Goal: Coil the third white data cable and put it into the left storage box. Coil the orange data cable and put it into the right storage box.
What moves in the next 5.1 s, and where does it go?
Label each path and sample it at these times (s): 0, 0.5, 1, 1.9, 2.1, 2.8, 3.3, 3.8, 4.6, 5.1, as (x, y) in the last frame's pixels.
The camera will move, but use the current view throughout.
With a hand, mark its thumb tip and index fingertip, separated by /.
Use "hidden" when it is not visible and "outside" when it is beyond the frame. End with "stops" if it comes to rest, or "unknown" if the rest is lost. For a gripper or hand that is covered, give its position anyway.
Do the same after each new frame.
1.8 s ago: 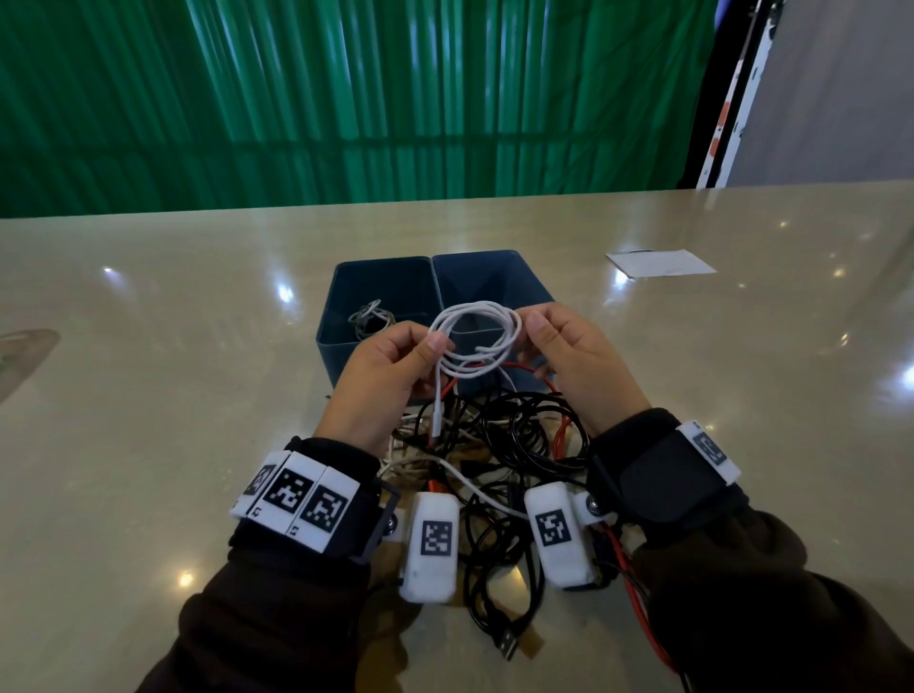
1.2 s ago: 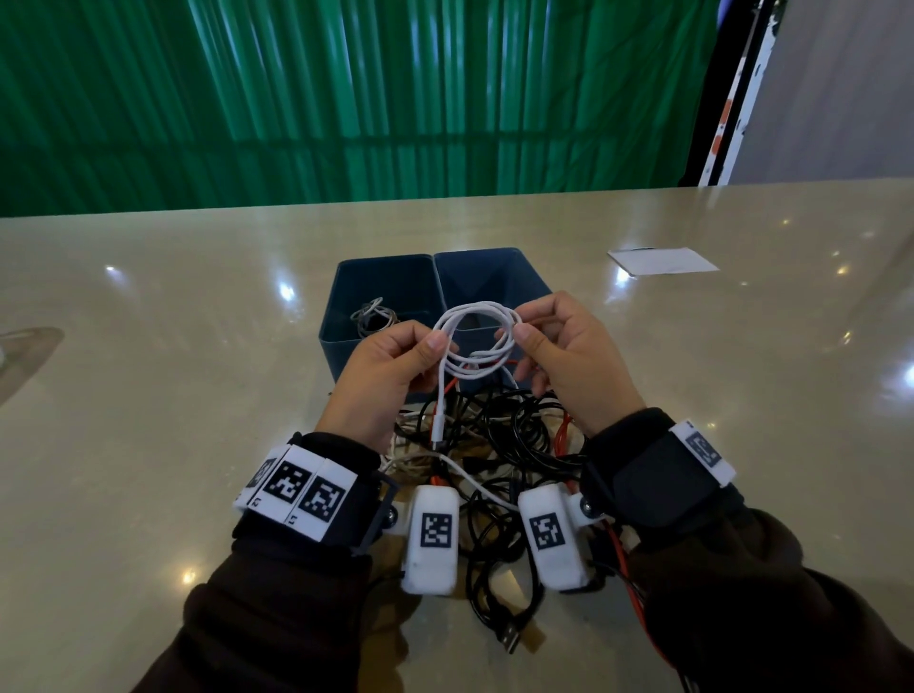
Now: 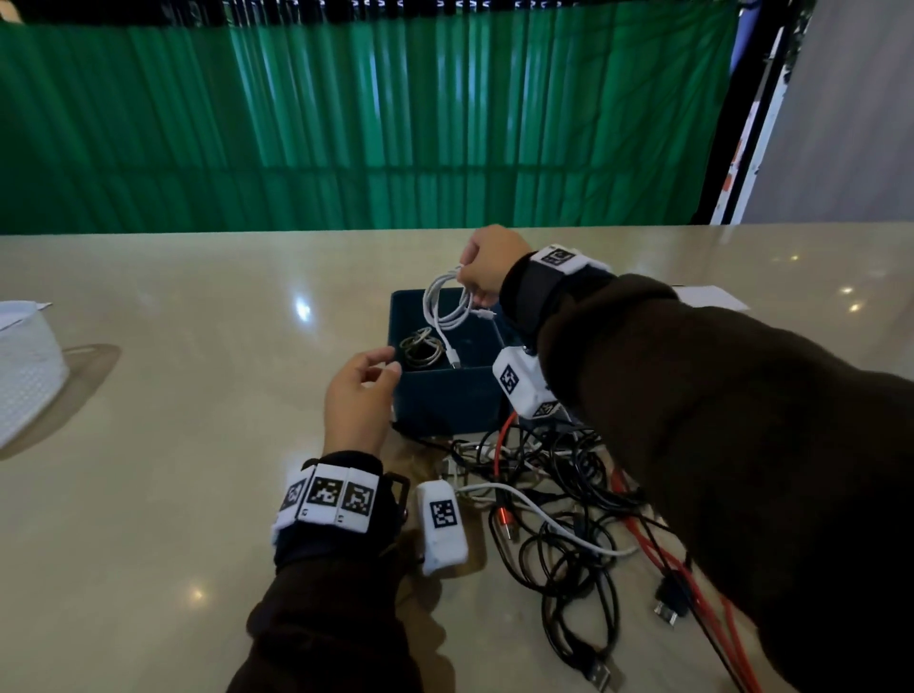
coiled white data cable: (447, 306) (432, 332) (420, 354) (470, 366) (470, 366) (470, 366) (470, 366) (470, 366) hidden hidden
orange data cable: (636, 529) (636, 529) (636, 529) (636, 529) (682, 464) (727, 395) (691, 390) (749, 387) (617, 383) (589, 381)
left hand: (392, 363)/(397, 349) (395, 361)/(395, 345) (393, 363)/(392, 342) (412, 375)/(426, 382) (414, 377)/(430, 383) (528, 351)/(558, 376) (374, 314)/(425, 309) (490, 363)/(499, 312) (459, 332)/(489, 330) (419, 324)/(446, 321)

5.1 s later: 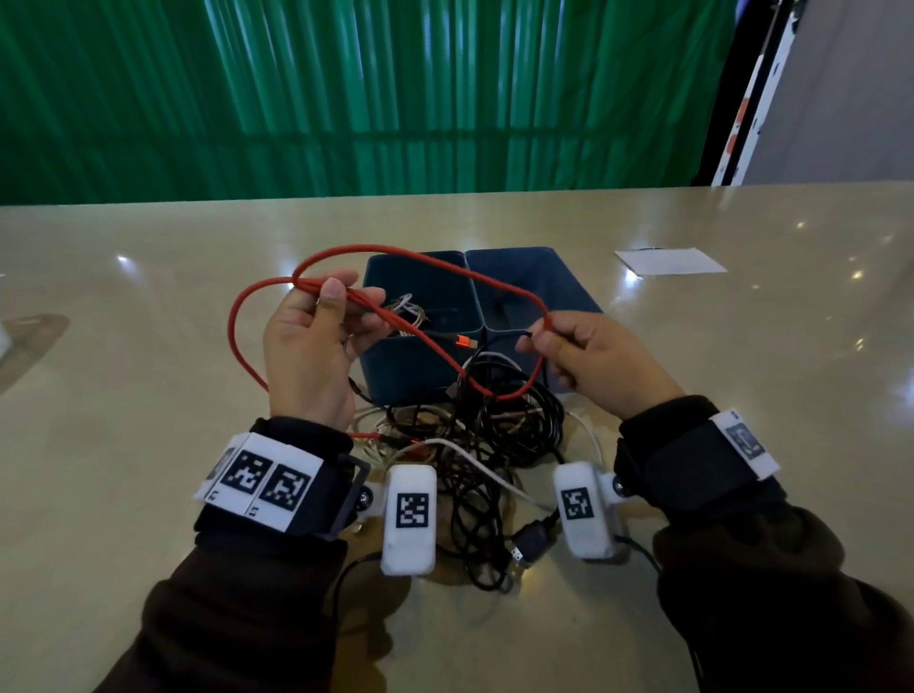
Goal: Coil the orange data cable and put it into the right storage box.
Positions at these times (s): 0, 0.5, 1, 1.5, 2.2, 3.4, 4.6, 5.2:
orange data cable: (414, 321) (471, 305) (456, 304) (481, 336) (482, 342) (426, 368) (472, 324) (485, 347)
left hand: (332, 281)/(359, 277) (377, 296)/(413, 315) (381, 290)/(413, 286) (451, 363)/(462, 353) (481, 348)/(479, 358) (409, 319)/(416, 236) (492, 325)/(513, 349) (466, 334)/(484, 309)
right hand: (534, 330)/(524, 351) (613, 272)/(602, 314) (618, 271)/(627, 310) (686, 290)/(655, 298) (511, 326)/(526, 342) (628, 277)/(647, 254) (502, 331)/(489, 341) (498, 336)/(496, 371)

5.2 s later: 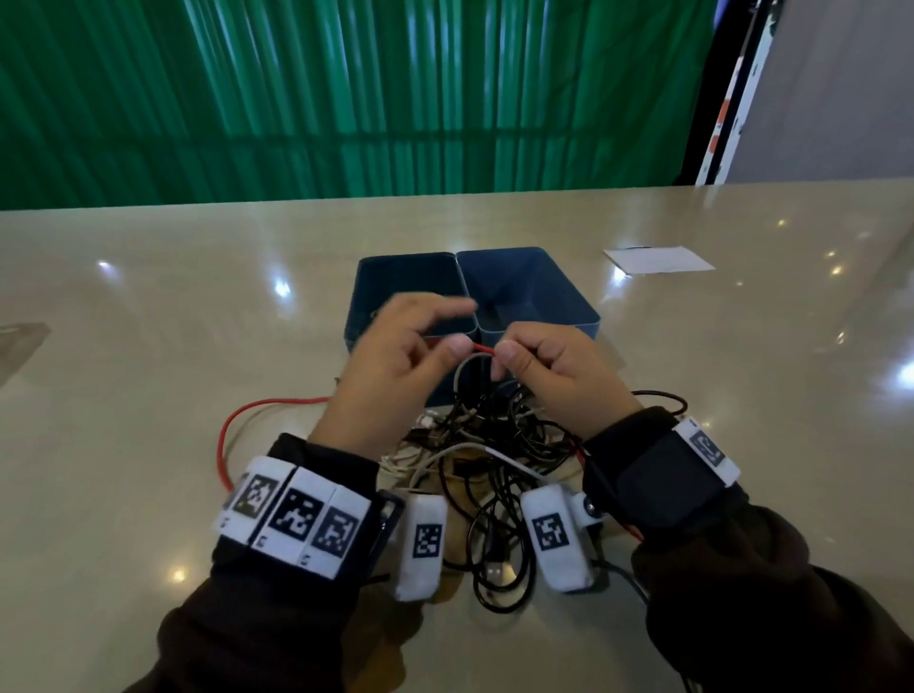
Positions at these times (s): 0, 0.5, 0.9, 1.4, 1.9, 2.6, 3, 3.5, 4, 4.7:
orange data cable: (481, 349) (384, 277) (440, 271) (447, 295) (483, 276) (482, 351) (528, 381) (507, 357) (497, 366) (523, 360)
left hand: (462, 336)/(479, 310) (248, 281)/(283, 287) (392, 309)/(351, 225) (383, 288)/(404, 314) (417, 341)/(443, 346) (461, 350)/(475, 367) (504, 394)/(516, 418) (513, 363)/(495, 382) (472, 337)/(481, 358) (499, 364)/(481, 383)
right hand: (494, 337)/(492, 373) (498, 342)/(503, 364) (525, 323)/(510, 338) (491, 347)/(495, 365) (545, 302)/(485, 328) (494, 346)/(458, 387) (567, 290)/(543, 269) (493, 370)/(483, 390) (492, 350)/(505, 411) (515, 353)/(495, 368)

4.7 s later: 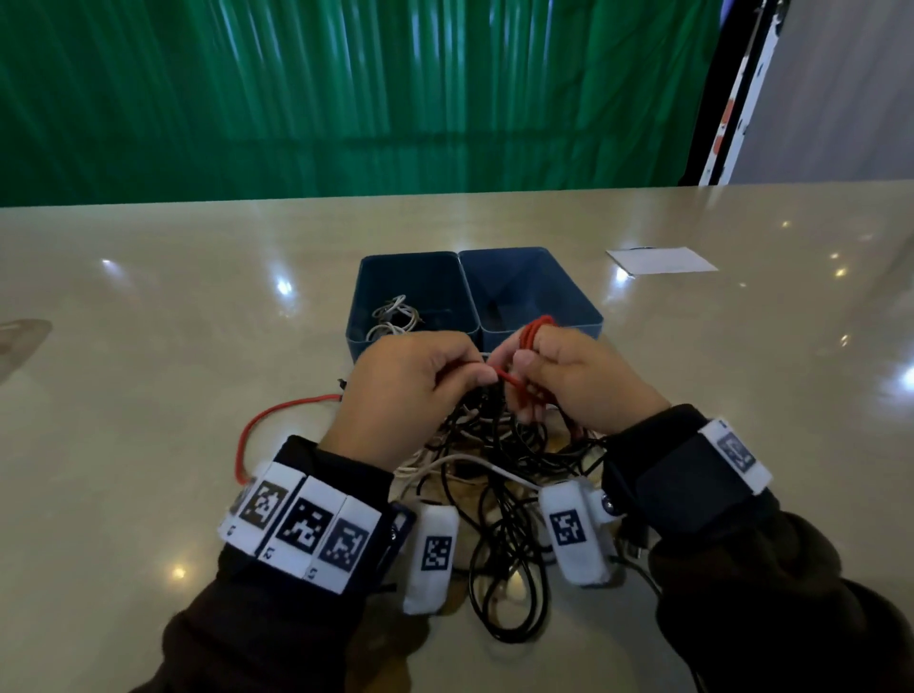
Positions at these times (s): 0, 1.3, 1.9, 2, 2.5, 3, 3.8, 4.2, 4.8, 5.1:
orange data cable: (526, 360) (515, 392) (548, 333) (546, 330) (542, 315) (504, 362) (492, 379) (492, 372) (507, 366) (507, 362)
left hand: (501, 365)/(484, 384) (491, 350)/(481, 367) (496, 380)/(516, 377) (500, 383)/(511, 384) (504, 391)/(498, 404) (448, 366)/(453, 341) (478, 327)/(502, 305) (484, 349)/(509, 381) (510, 372)/(513, 402) (502, 368)/(498, 398)
right hand: (518, 353)/(497, 368) (496, 350)/(499, 444) (575, 286)/(529, 296) (549, 290)/(511, 307) (510, 321)/(484, 313) (470, 386)/(482, 399) (475, 365)/(486, 415) (495, 361)/(524, 408) (515, 349)/(556, 393) (527, 318)/(537, 390)

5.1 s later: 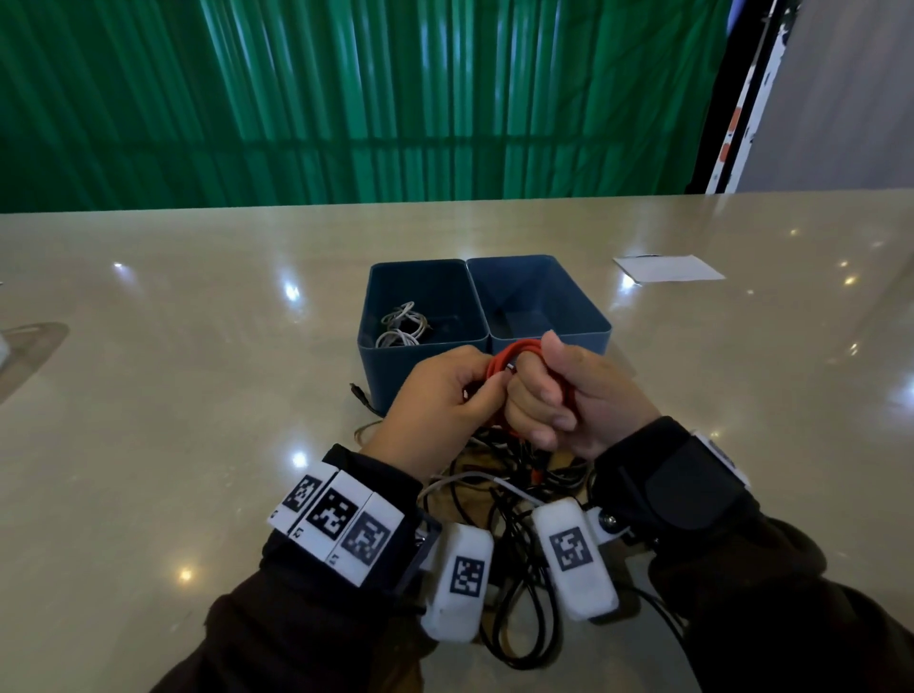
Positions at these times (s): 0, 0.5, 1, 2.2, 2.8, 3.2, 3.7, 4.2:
left hand: (512, 375)/(508, 405) (492, 354)/(505, 367) (512, 372)/(530, 369) (505, 347)/(507, 345) (446, 316)/(491, 338) (454, 320)/(400, 283) (469, 328)/(487, 322) (486, 340)/(501, 351)
right hand: (536, 326)/(546, 397) (507, 350)/(482, 357) (517, 346)/(507, 349) (505, 349)/(489, 357) (527, 317)/(499, 366) (535, 315)/(517, 369) (538, 312)/(533, 361) (524, 323)/(516, 366)

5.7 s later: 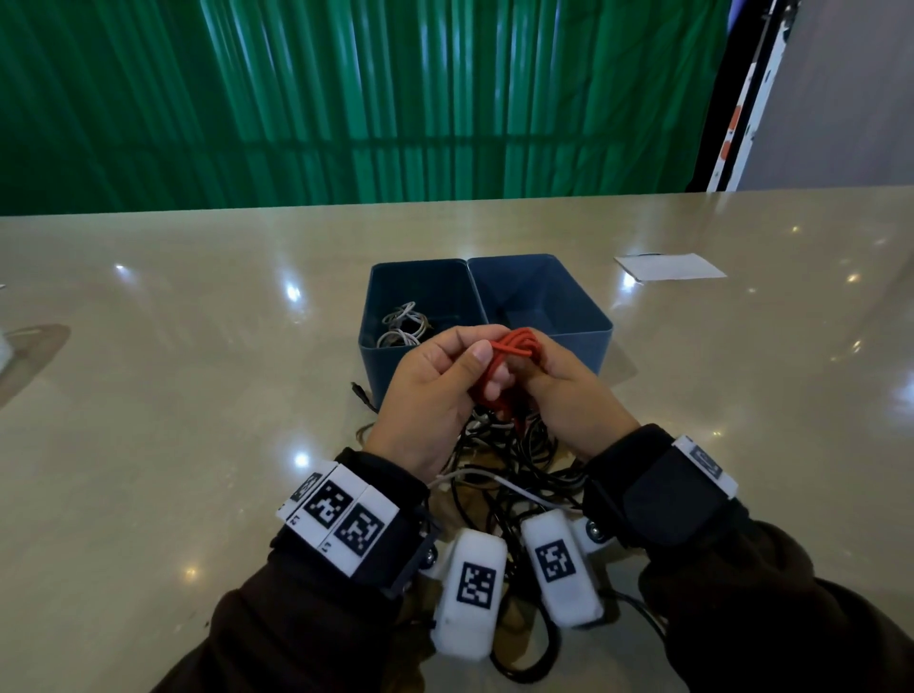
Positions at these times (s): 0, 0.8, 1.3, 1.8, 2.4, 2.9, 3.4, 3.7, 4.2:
orange data cable: (511, 360) (492, 365) (497, 366) (492, 365) (490, 357) (497, 368) (503, 371) (500, 370) (498, 380)
left hand: (492, 343)/(509, 333) (470, 344)/(491, 356) (487, 346)/(499, 361) (478, 343)/(499, 347) (467, 331)/(499, 357) (445, 320)/(499, 396) (458, 334)/(484, 348) (493, 334)/(508, 364) (478, 334)/(475, 391)
right hand: (504, 355)/(482, 353) (510, 348)/(497, 352) (518, 342)/(508, 356) (511, 340)/(511, 363) (508, 336)/(508, 368) (516, 341)/(510, 363) (510, 343)/(510, 363) (505, 343)/(507, 367) (524, 324)/(497, 362)

